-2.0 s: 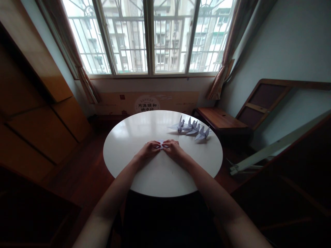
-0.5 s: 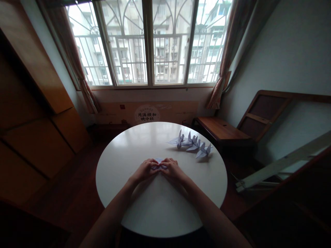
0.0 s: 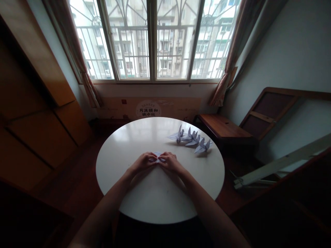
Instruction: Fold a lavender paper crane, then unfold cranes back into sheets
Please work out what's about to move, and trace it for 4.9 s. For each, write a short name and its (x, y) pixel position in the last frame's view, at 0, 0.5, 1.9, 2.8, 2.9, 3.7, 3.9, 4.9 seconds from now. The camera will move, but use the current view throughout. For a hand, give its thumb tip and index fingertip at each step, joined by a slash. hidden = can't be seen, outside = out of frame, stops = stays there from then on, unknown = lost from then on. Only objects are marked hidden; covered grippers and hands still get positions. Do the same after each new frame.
left hand: (157, 164)/(158, 161) (158, 164)/(157, 163) (157, 162)/(158, 157) (157, 163)/(156, 162) (157, 163)/(156, 162) (157, 158)/(154, 160) stops

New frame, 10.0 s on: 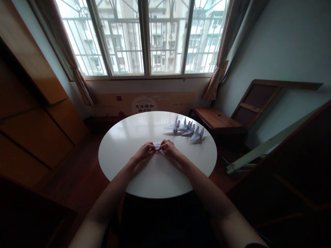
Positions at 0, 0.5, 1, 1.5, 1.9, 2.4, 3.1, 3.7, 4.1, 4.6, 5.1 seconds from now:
right hand: (162, 149)/(157, 150) (163, 146)/(158, 144) (160, 148)/(157, 149) (159, 149)/(154, 149) (158, 151)/(156, 150) (157, 155)/(157, 152) (157, 153)/(157, 152) (156, 151)/(156, 151) (156, 150)/(156, 151) (157, 149)/(159, 150) (158, 149)/(161, 150)

